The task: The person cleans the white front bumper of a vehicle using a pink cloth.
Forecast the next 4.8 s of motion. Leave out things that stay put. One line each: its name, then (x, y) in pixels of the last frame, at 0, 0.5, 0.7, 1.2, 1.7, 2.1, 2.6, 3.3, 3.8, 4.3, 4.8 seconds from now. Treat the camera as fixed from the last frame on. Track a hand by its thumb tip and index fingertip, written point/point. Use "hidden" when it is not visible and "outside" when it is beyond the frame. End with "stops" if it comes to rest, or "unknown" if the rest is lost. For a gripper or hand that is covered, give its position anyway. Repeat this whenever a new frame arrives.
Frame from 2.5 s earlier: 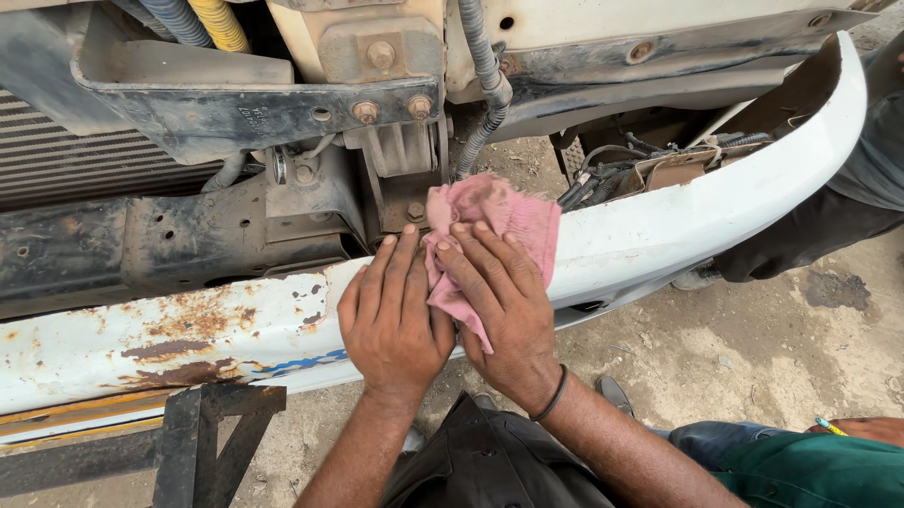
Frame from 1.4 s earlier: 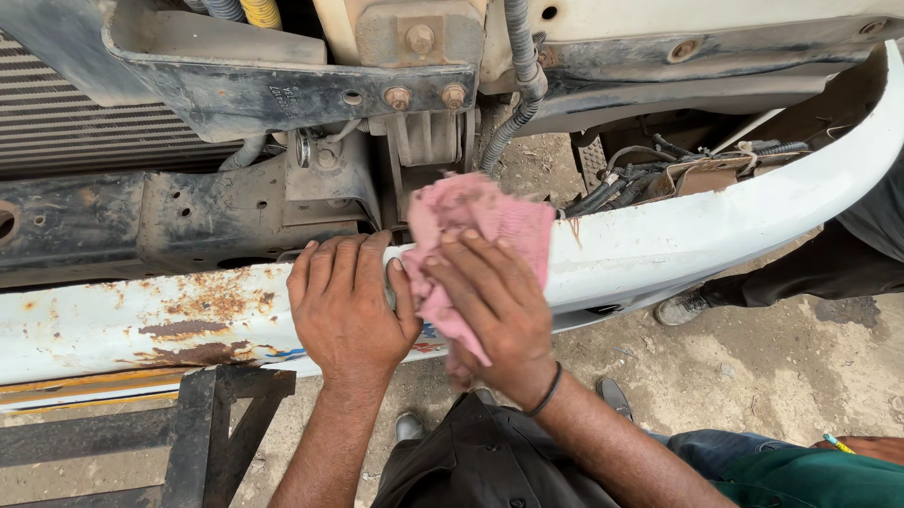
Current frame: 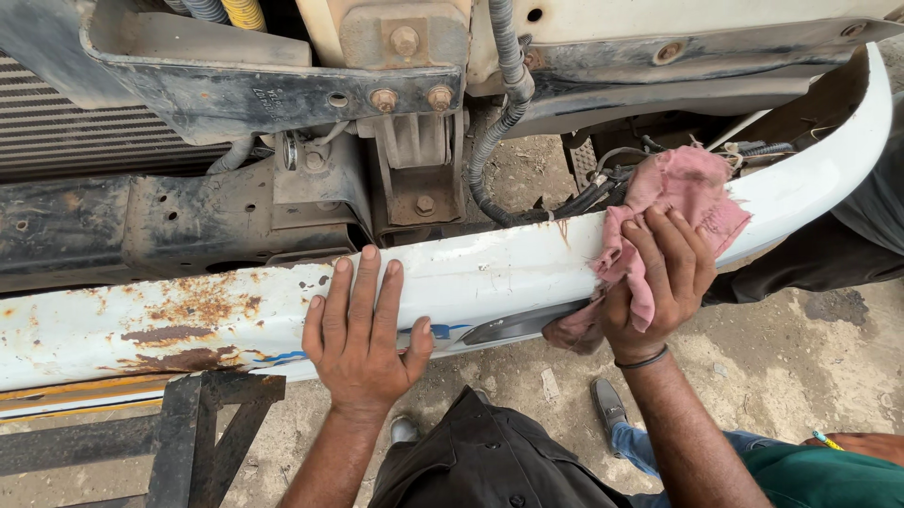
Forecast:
pink cloth: (664, 214) (468, 242) (480, 238) (660, 218) (389, 249) (350, 258) (396, 251) (565, 236) (594, 214) (671, 203) (535, 226)
left hand: (422, 315)/(394, 267) (408, 308)/(390, 264) (397, 304)/(386, 264) (404, 306)/(386, 265) (311, 313)/(289, 277) (309, 323)/(288, 283) (354, 317)/(335, 273) (401, 295)/(399, 264) (499, 300)/(480, 247) (460, 291)/(428, 234) (467, 290)/(444, 244)
right hand: (617, 265)/(618, 228) (429, 305)/(432, 265) (443, 308)/(446, 263) (622, 242)/(619, 212) (353, 326)/(353, 273) (306, 346)/(295, 284) (363, 344)/(353, 280) (516, 285)/(527, 256) (558, 259)/(558, 231) (629, 235)/(627, 211) (498, 282)/(498, 251)

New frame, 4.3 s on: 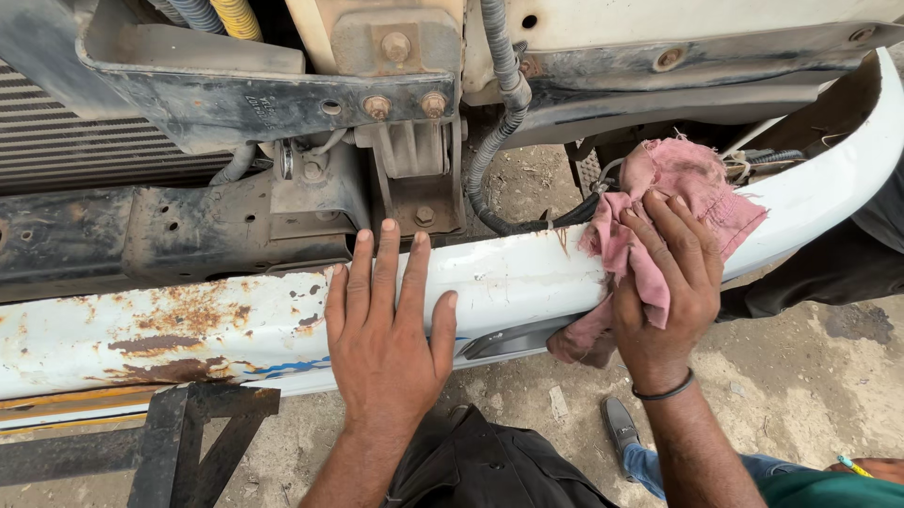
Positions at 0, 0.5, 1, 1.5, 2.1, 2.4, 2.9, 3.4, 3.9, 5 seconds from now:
pink cloth: (667, 212) (527, 235) (564, 236) (593, 238) (521, 249) (685, 210) (768, 187) (589, 240) (642, 225) (428, 263)
left hand: (451, 300)/(420, 243) (459, 300)/(437, 253) (419, 275)/(393, 243) (412, 276)/(392, 243) (418, 275)/(392, 243) (415, 275)/(393, 244) (414, 275)/(392, 245) (414, 276)/(390, 246) (416, 277)/(391, 250) (370, 314)/(363, 286)
right hand: (625, 245)/(623, 220) (490, 292)/(490, 260) (520, 261)/(526, 231) (545, 268)/(551, 249) (484, 303)/(494, 269) (658, 233)/(649, 210) (757, 199)/(778, 167) (551, 284)/(557, 242) (604, 236)/(622, 218) (396, 360)/(385, 295)

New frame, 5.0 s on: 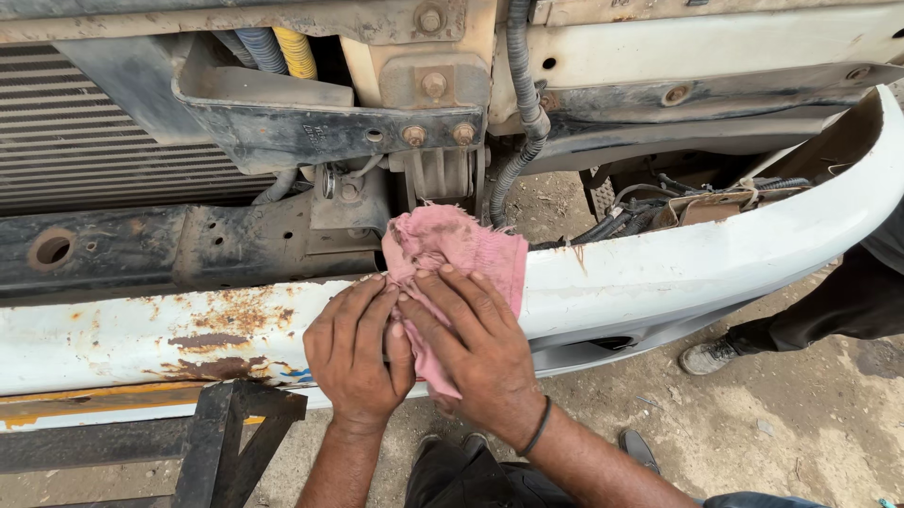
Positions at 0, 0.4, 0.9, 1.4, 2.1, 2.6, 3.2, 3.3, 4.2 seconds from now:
pink cloth: (452, 268) (586, 256) (354, 273) (545, 262) (624, 237) (615, 244) (793, 175) (730, 196) (631, 236)
left hand: (398, 316)/(392, 289) (371, 320)/(352, 301) (324, 354)/(308, 307) (460, 294)/(418, 254) (463, 278)/(424, 254) stops
right hand: (420, 360)/(412, 298) (533, 300)/(545, 269) (347, 380)/(324, 323) (496, 336)/(505, 281) (573, 249)/(591, 217) (568, 289)/(573, 258) (783, 170)/(787, 152) (753, 191)/(764, 171) (615, 254)/(627, 233)

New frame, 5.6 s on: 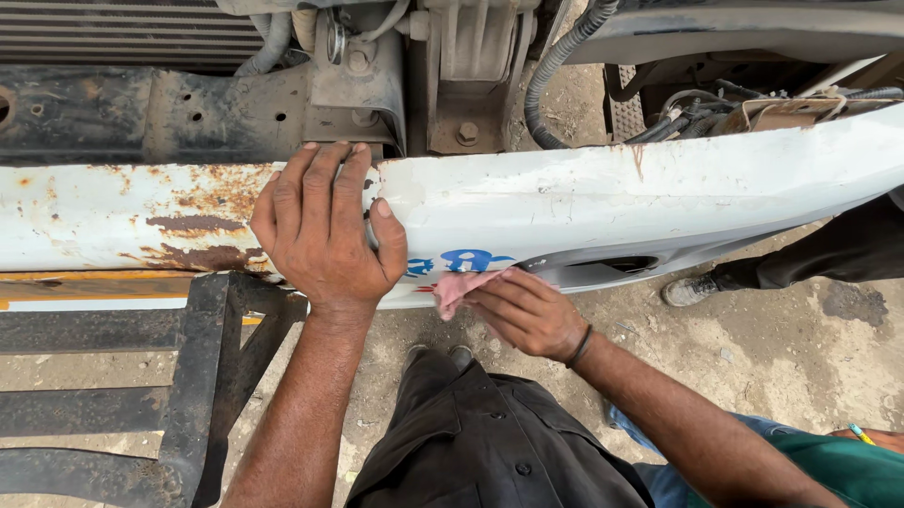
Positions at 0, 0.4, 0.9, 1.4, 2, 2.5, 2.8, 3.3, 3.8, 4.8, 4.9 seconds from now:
pink cloth: (463, 288) (564, 280) (618, 271) (639, 271) (632, 160) (603, 166) (759, 135) (478, 171) (452, 164) (372, 165) (433, 187)
left hand: (378, 195)/(361, 152) (382, 194)/(365, 151) (383, 195)/(364, 154) (387, 198)/(369, 153) (382, 198)/(363, 154) (380, 200)/(363, 156) (382, 198)/(365, 154) (381, 199)/(365, 155) (338, 170)/(344, 143) (285, 144)/(288, 118) (292, 146)/(294, 132)
right hand: (488, 312)/(468, 302) (532, 278)/(561, 269) (576, 265)/(626, 236) (620, 267)/(640, 246) (581, 209)/(616, 153) (572, 203)/(606, 152) (732, 138)/(748, 133) (466, 230)/(466, 167) (440, 222)/(450, 167) (391, 255)/(353, 169) (452, 256)/(414, 182)

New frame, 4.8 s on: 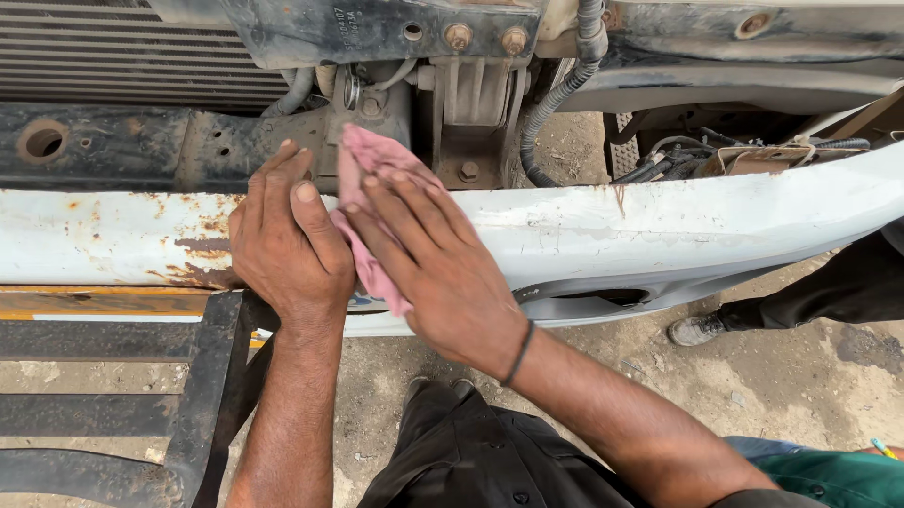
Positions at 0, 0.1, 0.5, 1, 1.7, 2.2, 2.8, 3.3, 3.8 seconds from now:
pink cloth: (379, 198) (434, 217) (614, 200) (720, 196) (624, 195) (676, 188) (505, 202) (617, 185) (565, 195)
left hand: (304, 180)/(307, 157) (310, 181)/(312, 169) (336, 188)/(324, 198) (327, 195)/(330, 199) (483, 209)/(443, 175) (467, 255)/(440, 197) (456, 253)/(439, 202) (454, 254)/(436, 204) (453, 258)/(433, 208)
right hand: (394, 278)/(362, 202) (451, 280)/(416, 213) (590, 213)/(606, 175) (702, 217)/(721, 177) (593, 210)/(629, 161) (665, 206)/(667, 181) (487, 263)/(488, 243) (602, 215)/(601, 200) (556, 232)/(555, 214)

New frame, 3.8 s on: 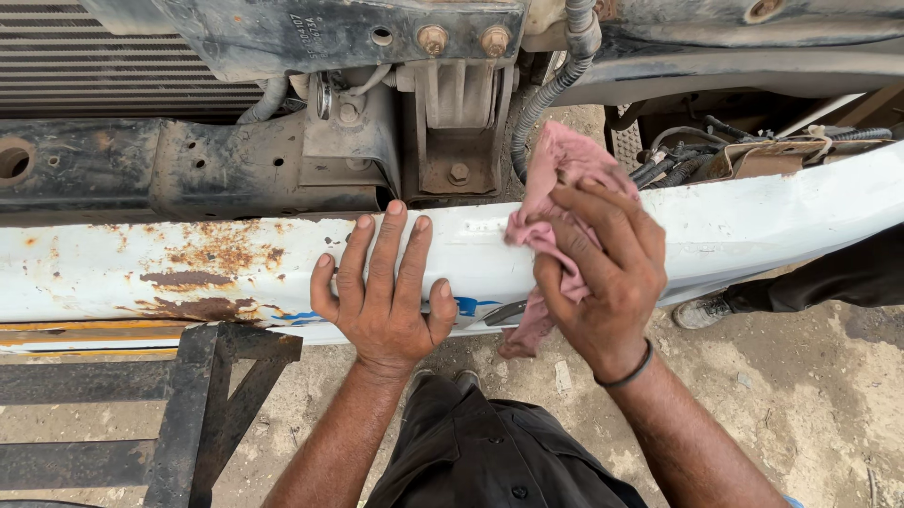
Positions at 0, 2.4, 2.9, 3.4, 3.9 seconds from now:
pink cloth: (558, 205) (528, 231) (510, 210) (634, 202) (840, 169)
left hand: (441, 275)/(420, 222) (782, 422)/(737, 365) (444, 216)/(429, 212) (447, 214)/(432, 204) (447, 210)/(433, 203)
right hand: (550, 244)/(548, 226) (532, 226)/(533, 202) (483, 254)/(488, 218) (608, 243)/(615, 208) (835, 187)/(843, 144)

